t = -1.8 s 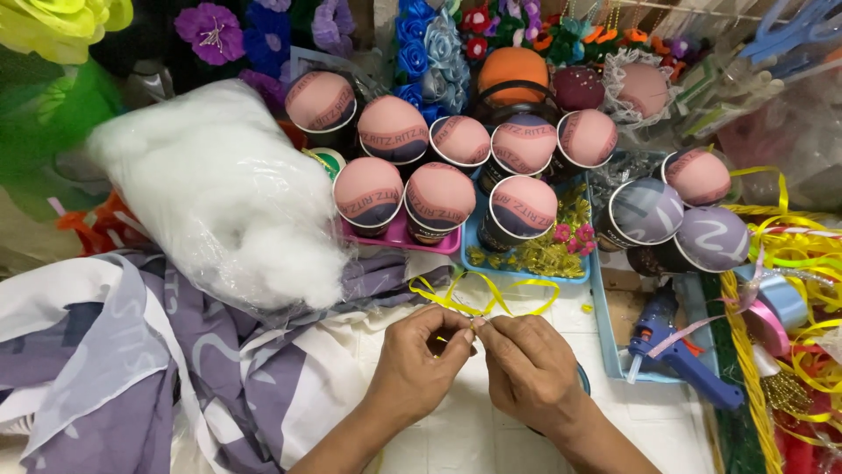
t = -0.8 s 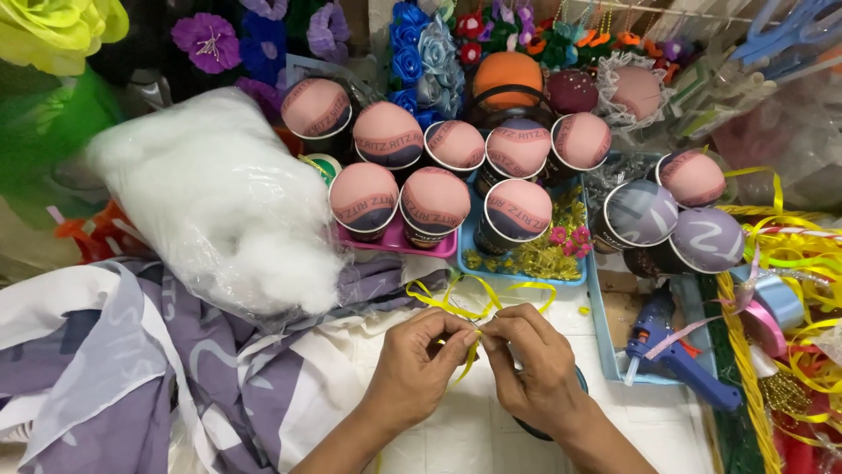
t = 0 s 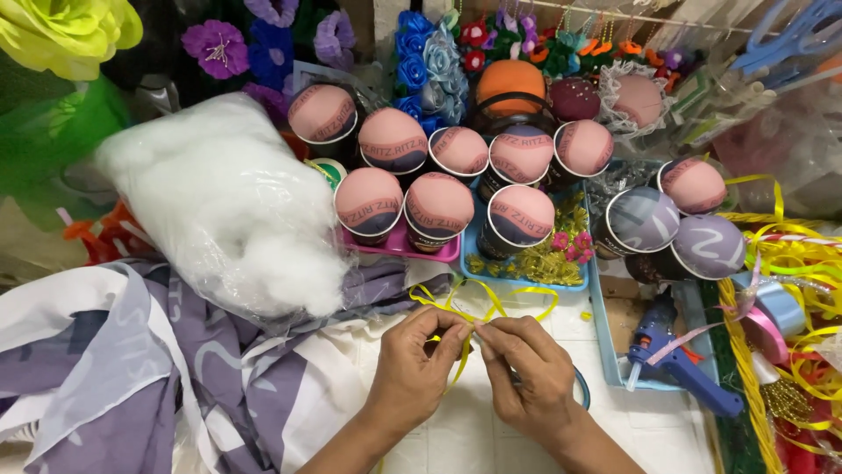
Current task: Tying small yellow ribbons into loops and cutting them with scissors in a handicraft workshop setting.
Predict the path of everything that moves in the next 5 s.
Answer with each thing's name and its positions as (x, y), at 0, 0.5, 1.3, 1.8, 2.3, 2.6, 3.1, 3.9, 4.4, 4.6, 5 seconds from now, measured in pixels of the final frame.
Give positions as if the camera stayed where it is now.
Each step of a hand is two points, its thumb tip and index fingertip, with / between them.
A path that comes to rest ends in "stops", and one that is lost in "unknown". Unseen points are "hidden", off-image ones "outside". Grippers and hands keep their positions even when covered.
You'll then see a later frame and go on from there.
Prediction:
left hand: (465, 326)/(468, 336) (465, 327)/(469, 340) (472, 336)/(472, 349) (475, 339)/(473, 350) (476, 345)/(480, 347) (472, 340)/(475, 342) (473, 346)/(474, 352) (462, 341)/(469, 347) (470, 338)/(477, 344) (471, 340)/(477, 341) (465, 338)/(470, 337)
right hand: (487, 341)/(478, 324) (488, 337)/(482, 324) (491, 338)/(481, 330) (491, 344)/(490, 345) (494, 343)/(496, 345) (491, 341)/(489, 336) (493, 341)/(494, 347) (483, 340)/(477, 332) stops

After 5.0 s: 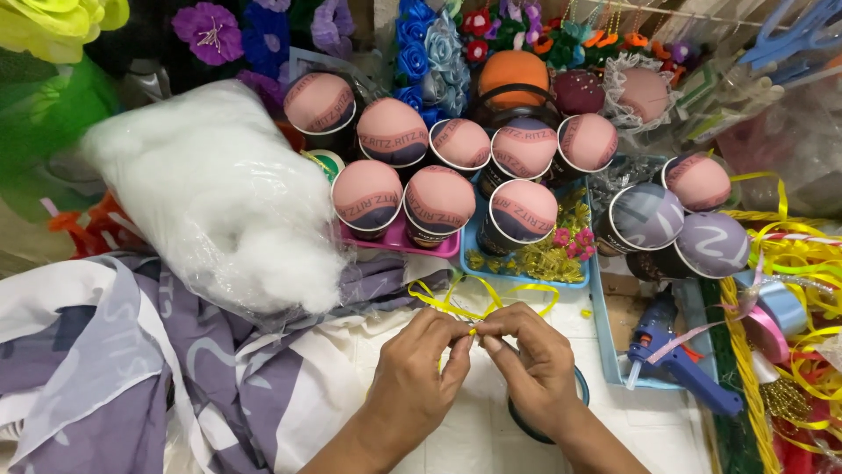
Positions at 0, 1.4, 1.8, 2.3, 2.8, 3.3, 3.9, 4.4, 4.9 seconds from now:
thin yellow ribbon: (472, 333) (467, 335) (477, 336) (483, 344) (477, 346) (483, 353) stops
left hand: (464, 337)/(470, 335) (460, 344)/(458, 354) (466, 351)/(466, 360) (479, 342)/(487, 331) (473, 346)/(472, 351) (482, 359)/(472, 368) (480, 350)/(485, 351) (474, 343)/(477, 351) (480, 346)/(487, 352)
right hand: (490, 337)/(479, 330) (487, 349)/(480, 328) (486, 335)/(487, 344) (492, 334)/(490, 353) (507, 335)/(490, 316) (494, 345)/(492, 343) (498, 343)/(492, 337) stops

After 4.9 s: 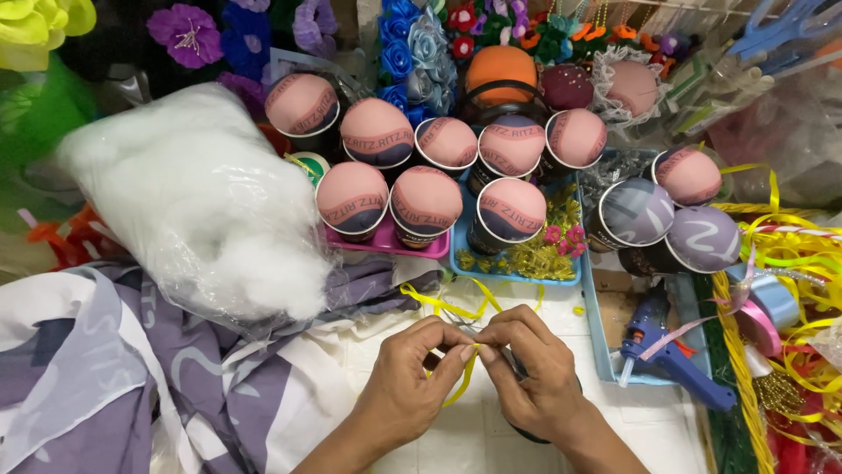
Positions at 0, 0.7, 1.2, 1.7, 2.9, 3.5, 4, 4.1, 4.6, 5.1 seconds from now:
right hand: (487, 346)/(480, 338) (484, 343)/(477, 335) (488, 349)/(486, 347) (494, 364)/(480, 341) (488, 345)/(486, 349) (488, 347)/(487, 352) (492, 352)/(490, 355) (491, 352)/(488, 353) (492, 355)/(486, 358) (495, 364)/(479, 344)

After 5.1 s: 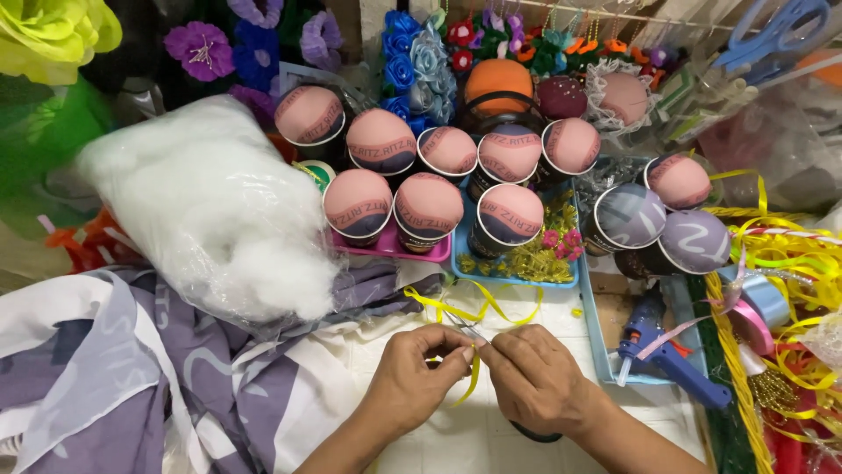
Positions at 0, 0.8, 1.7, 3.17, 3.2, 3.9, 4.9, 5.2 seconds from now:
thin yellow ribbon: (475, 361) (471, 348) (471, 346) (478, 343) (479, 342) (471, 344) stops
left hand: (468, 350)/(478, 349) (462, 341)/(473, 338) (463, 335)/(471, 339) (476, 349)/(478, 343) (475, 348)/(478, 345) (464, 346)/(475, 344) (461, 333)/(469, 333) (466, 337)/(474, 333)
right hand: (496, 362)/(481, 343) (492, 340)/(477, 328) (492, 350)/(482, 336) (491, 343)/(491, 345) (491, 344)/(491, 346) (488, 351)/(482, 343) (506, 346)/(489, 333) (512, 348)/(492, 342)

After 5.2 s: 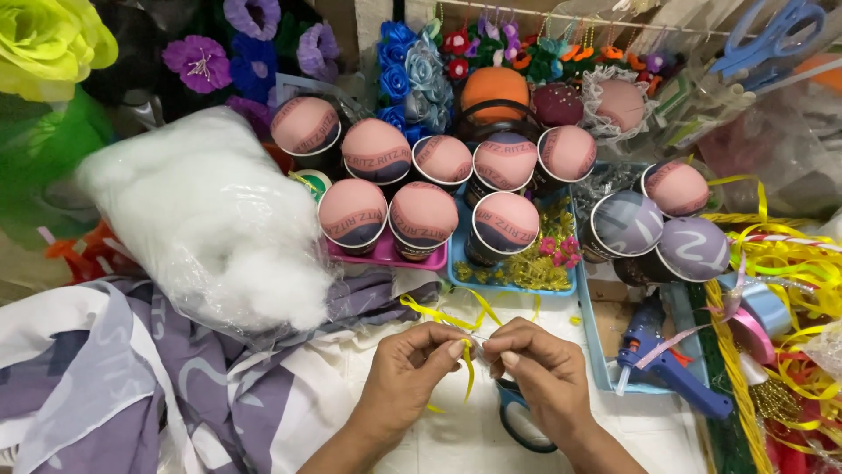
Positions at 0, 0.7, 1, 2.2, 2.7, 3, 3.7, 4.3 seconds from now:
sewing needle with white thread: (479, 342) (482, 341) (496, 328) (475, 342) stops
right hand: (507, 356)/(487, 350) (499, 344)/(494, 345) (513, 331)/(503, 329) (493, 343)/(482, 343) (491, 346)/(482, 346) (491, 345)/(483, 351) (488, 346)/(479, 352) (494, 351)/(485, 354)

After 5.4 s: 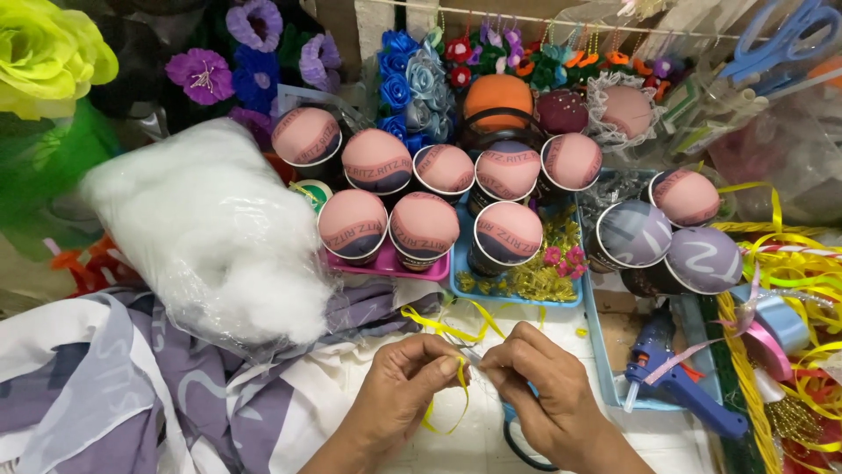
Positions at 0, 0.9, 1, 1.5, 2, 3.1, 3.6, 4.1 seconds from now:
thin yellow ribbon: (460, 366) (462, 371) (461, 372) (462, 371) (467, 375) (412, 359) (421, 364) (412, 362)
left hand: (456, 363)/(461, 367) (458, 364)/(458, 370) (458, 364)/(458, 370) (460, 362)/(457, 369) (461, 365)/(461, 368) (431, 339)/(429, 349) (411, 328)/(410, 339) (439, 348)/(440, 358)

